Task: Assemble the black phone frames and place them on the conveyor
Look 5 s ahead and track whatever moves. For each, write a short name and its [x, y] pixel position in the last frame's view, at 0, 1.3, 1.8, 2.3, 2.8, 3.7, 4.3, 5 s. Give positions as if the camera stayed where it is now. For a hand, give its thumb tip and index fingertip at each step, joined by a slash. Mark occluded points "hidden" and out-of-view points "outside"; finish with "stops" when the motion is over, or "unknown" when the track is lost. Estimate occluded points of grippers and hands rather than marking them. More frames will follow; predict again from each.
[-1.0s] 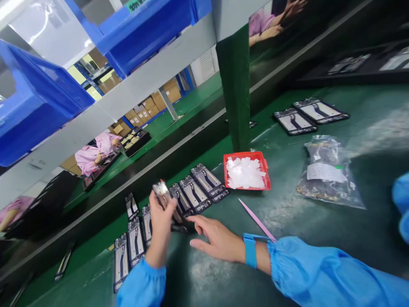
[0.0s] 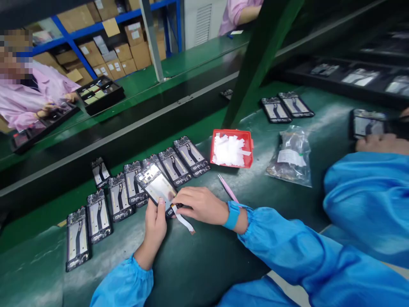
black phone frame: [157, 188] [173, 201] [176, 200] [176, 201] [176, 201] [173, 192] [178, 196] [173, 202]
left hand: [163, 200]/[165, 197] [165, 196]/[159, 187] [176, 202]/[166, 192] [179, 204]/[171, 193] [177, 203]/[171, 193] [165, 198]/[157, 191] [174, 206]/[163, 198] [169, 200]/[161, 196]
right hand: [174, 210]/[174, 204] [189, 199]/[184, 195] [181, 202]/[174, 199] [182, 203]/[176, 201] [182, 203]/[177, 202] [193, 183]/[187, 170] [179, 197]/[185, 172] [181, 198]/[182, 185]

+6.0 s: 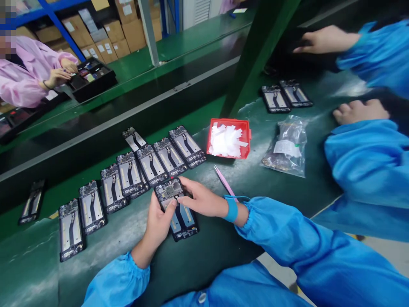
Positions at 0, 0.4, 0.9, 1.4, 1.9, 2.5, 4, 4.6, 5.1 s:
black phone frame: [176, 209] [174, 210] [173, 209] [169, 208] [173, 199] [175, 202] [191, 211] [170, 194] [135, 152]
left hand: [176, 197]/[167, 186] [174, 199]/[166, 188] [172, 197]/[167, 188] [162, 191]/[156, 185] [163, 199]/[155, 179] [160, 192]/[153, 179] [179, 201]/[173, 190] [163, 194]/[163, 185] [128, 156]/[126, 152]
right hand: [176, 197]/[172, 191] [173, 198]/[170, 195] [174, 200]/[167, 194] [170, 196]/[166, 190] [176, 184]/[170, 192] [181, 200]/[190, 201] [197, 203]/[204, 205] [175, 183]/[183, 190] [170, 191]/[170, 192]

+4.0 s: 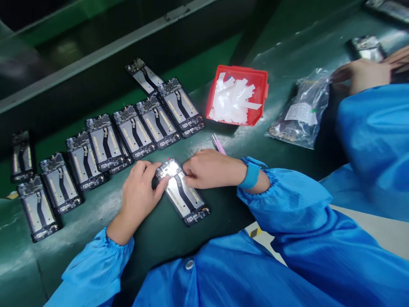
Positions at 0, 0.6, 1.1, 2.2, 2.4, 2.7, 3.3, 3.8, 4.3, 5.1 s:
black phone frame: [181, 192] [152, 177] [97, 113] [49, 93] stops
black phone frame: [22, 156] [22, 156] [22, 156] [128, 163] [157, 161] [153, 160] [145, 155] [144, 155] [138, 154] [156, 165]
left hand: [167, 177]/[160, 165] [147, 172]/[147, 160] [94, 121]/[93, 116] [132, 154]/[115, 137] [151, 162]/[149, 153] [155, 172]/[149, 171] [151, 168]/[148, 168] [147, 163]/[144, 161] [138, 164]/[136, 151] [152, 165]/[144, 147]
right hand: [187, 178]/[195, 180] [162, 157]/[172, 165] [156, 168]/[156, 168] [156, 184]/[156, 182] [168, 166]/[172, 171] [162, 163]/[173, 159] [161, 173]/[160, 169] [179, 144]/[178, 149] [167, 179]/[148, 179] [169, 156]/[159, 154]

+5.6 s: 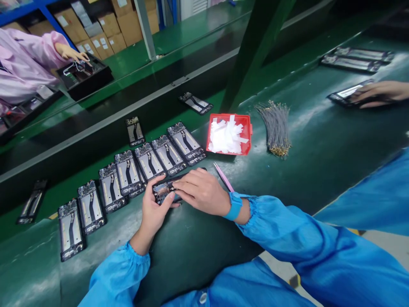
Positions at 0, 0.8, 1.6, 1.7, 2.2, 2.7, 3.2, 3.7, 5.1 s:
black phone frame: [167, 190] [175, 186] [174, 189] [174, 189] [175, 188] [173, 180] [179, 182] [173, 185] [177, 203]
left hand: [174, 194]/[164, 178] [171, 191]/[164, 180] [172, 191]/[165, 182] [171, 191]/[164, 182] [172, 191]/[163, 181] [154, 185]/[147, 179] [167, 193]/[157, 185] [162, 189]/[153, 185] [172, 192]/[166, 184]
right hand: [176, 189]/[174, 187] [176, 189]/[177, 189] [177, 190]/[177, 189] [176, 190]/[177, 189] [177, 190]/[173, 187] [188, 168]/[183, 154] [176, 182]/[181, 159] [176, 186]/[178, 166] [174, 195]/[170, 191]

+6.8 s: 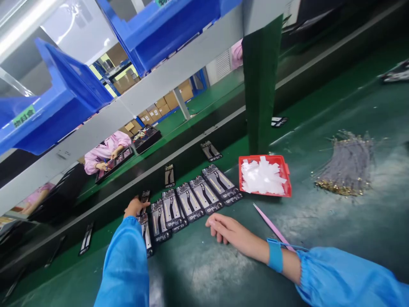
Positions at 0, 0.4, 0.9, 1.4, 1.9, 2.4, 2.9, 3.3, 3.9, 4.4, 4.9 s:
black phone frame: [144, 201] [144, 195] [205, 209] [195, 205] [193, 214] [204, 216] [208, 222] stops
left hand: [150, 202]/[142, 192] [152, 194]/[140, 186] [204, 223]/[205, 216] [202, 220]/[203, 217] [202, 218]/[196, 215] [193, 215]/[193, 210] [210, 224]/[200, 213] [212, 226]/[205, 213] [210, 223]/[204, 215] stops
right hand: [207, 221]/[209, 229] [208, 229]/[208, 235] [217, 219]/[224, 221] [213, 229]/[209, 225] [264, 172]/[262, 169] [219, 223]/[213, 218] [214, 224]/[210, 219] [216, 224]/[211, 221] stops

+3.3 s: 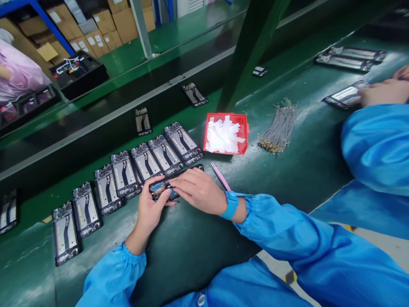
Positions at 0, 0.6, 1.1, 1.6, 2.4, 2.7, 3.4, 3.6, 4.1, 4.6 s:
black phone frame: [168, 187] [168, 188] [169, 186] [169, 187] [162, 179] [163, 178] [171, 184] [165, 184] [169, 191] [176, 202]
left hand: [170, 190]/[162, 178] [168, 188]/[161, 179] [169, 189]/[161, 179] [168, 187]/[161, 179] [151, 181]/[143, 175] [153, 183]/[145, 177] [168, 193]/[156, 186] [160, 188]/[149, 182] [162, 186]/[160, 172] [173, 193]/[167, 179]
right hand: [175, 188]/[169, 186] [174, 189]/[170, 188] [175, 188]/[169, 186] [175, 188]/[170, 187] [185, 170]/[181, 154] [183, 168]/[180, 153] [169, 187]/[179, 160] [171, 184]/[179, 162] [176, 185]/[171, 178] [173, 188]/[173, 185]

